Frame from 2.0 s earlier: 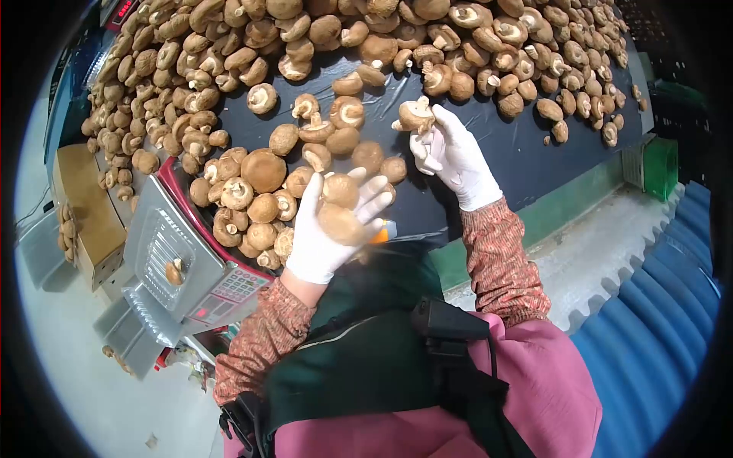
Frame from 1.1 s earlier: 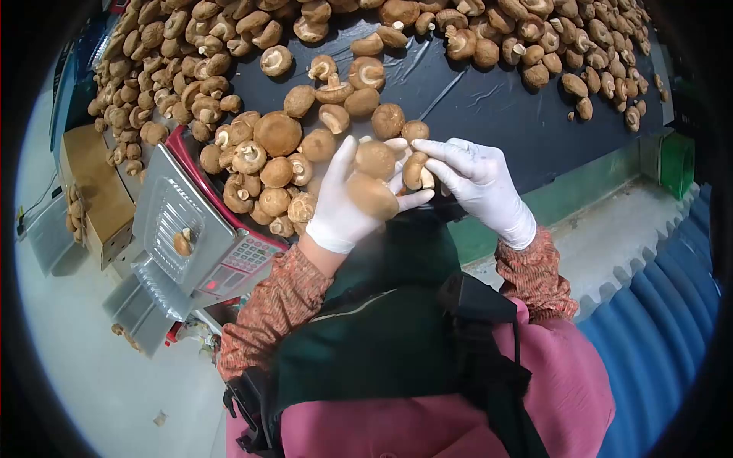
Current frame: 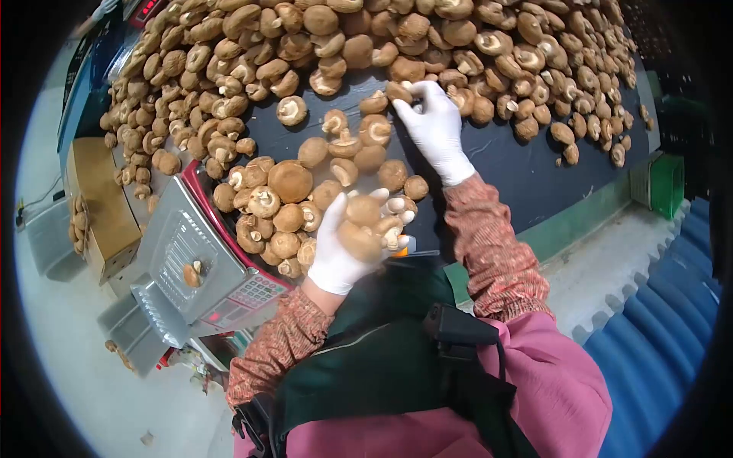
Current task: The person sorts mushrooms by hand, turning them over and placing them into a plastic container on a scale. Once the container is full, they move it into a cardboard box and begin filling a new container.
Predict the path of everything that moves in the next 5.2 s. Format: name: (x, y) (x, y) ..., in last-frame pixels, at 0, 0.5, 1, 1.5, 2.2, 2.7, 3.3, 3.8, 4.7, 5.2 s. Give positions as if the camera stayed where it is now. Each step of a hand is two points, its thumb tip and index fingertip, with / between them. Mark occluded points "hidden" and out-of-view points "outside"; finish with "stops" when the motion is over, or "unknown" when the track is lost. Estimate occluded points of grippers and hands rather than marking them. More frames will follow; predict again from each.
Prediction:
handful of brown mushrooms: (366, 228) (372, 232) (368, 233) (360, 227) (384, 240) (392, 241) (389, 241) (389, 231) (390, 235) (398, 248)
pale-stemmed brown mushroom: (389, 228) (394, 232) (387, 240) (380, 232) (402, 246) hidden hidden hidden hidden hidden
flat-capped brown mushroom: (399, 93) (420, 145) (385, 206) (375, 200) hidden hidden hidden hidden hidden hidden
brown shiitake mushroom: (373, 103) (373, 103) (373, 103) (398, 102) (413, 179) (418, 208) (397, 215) (384, 199) hidden hidden
large brown mushroom: (462, 101) (462, 101) (462, 101) (462, 101) (462, 101) (462, 101) (462, 101) (462, 101) (463, 155) (440, 179)
left hand: (334, 192)/(379, 190) (342, 190)/(402, 182) (339, 192)/(394, 176) (329, 190)/(381, 178) (377, 216)/(397, 189) (370, 195)/(411, 198) (376, 206)/(411, 214) (356, 187)/(410, 202) (351, 192)/(397, 198) (375, 196)/(418, 211)
right hand: (398, 103)/(409, 91) (441, 152)/(432, 137) (440, 148)/(425, 139) (415, 101)/(396, 107) (407, 201)/(416, 170) (421, 226)/(422, 195) (417, 193)/(406, 197) (458, 126)/(468, 97) (492, 150)/(458, 155) (464, 162)/(440, 180)

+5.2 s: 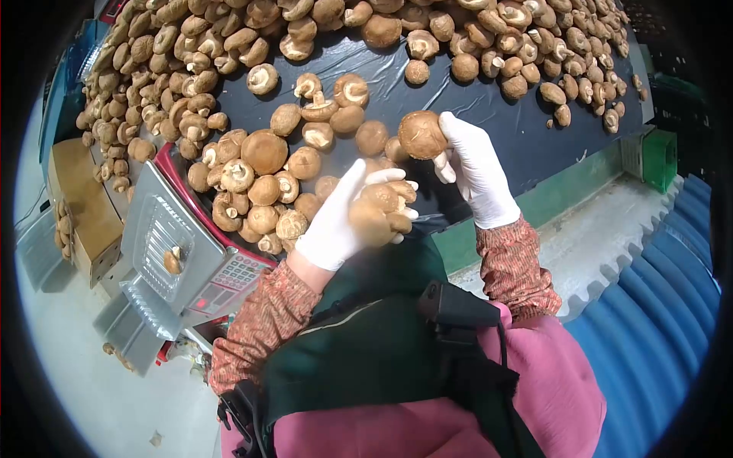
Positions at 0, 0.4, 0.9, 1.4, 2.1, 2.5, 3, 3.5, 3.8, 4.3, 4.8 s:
handful of brown mushrooms: (380, 213) (385, 224) (390, 218) (379, 214) (384, 218) (392, 216) (374, 209) (379, 212) (389, 227) (383, 225) (375, 218)
round brown mushroom: (464, 68) (464, 68) (464, 68) (466, 78) (449, 122) hidden hidden hidden hidden hidden hidden
small brown mushroom: (417, 72) (417, 72) (417, 72) (417, 72) (417, 72) (417, 72) (422, 82) (393, 154) (369, 215) (361, 210) (354, 199)
round brown mushroom: (514, 87) (514, 87) (514, 87) (514, 87) (514, 87) (514, 87) (514, 87) (514, 87) (517, 88) (451, 99) (424, 122)
left hand: (352, 158)/(400, 173) (376, 174)/(414, 190) (372, 171)/(412, 184) (359, 170)/(402, 182) (370, 174)/(408, 180) (377, 171)/(416, 183) (352, 165)/(395, 175) (332, 156)/(399, 179) (345, 197)/(396, 209) (327, 175)/(383, 209) (326, 161)/(380, 190)
right hand: (447, 114)/(422, 136) (429, 118)/(422, 142) (522, 194)/(532, 187) (464, 87)/(466, 63) (459, 141)/(452, 98) (509, 176)/(514, 149) (437, 82)/(420, 76) (400, 196)/(382, 164) (517, 95)/(533, 86) (481, 110)/(501, 92) (421, 141)/(431, 103)

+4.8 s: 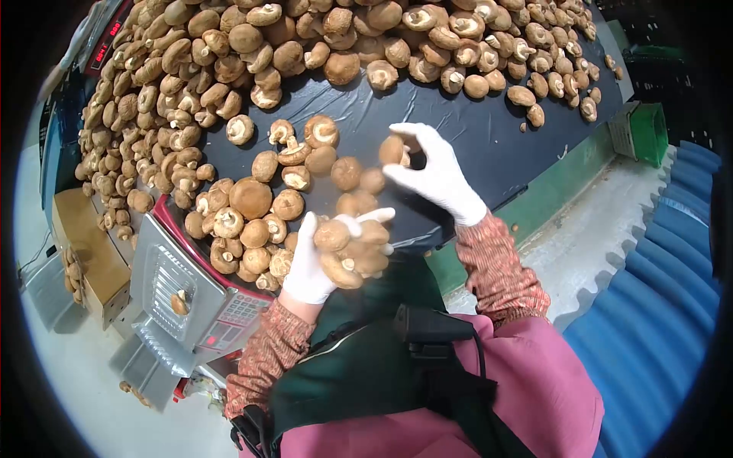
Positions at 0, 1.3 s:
round brown mushroom: (393, 151) (353, 111)
left hand: (302, 203)/(353, 225) (286, 209)/(355, 208)
right hand: (390, 171)/(395, 132) (356, 125)/(364, 98)

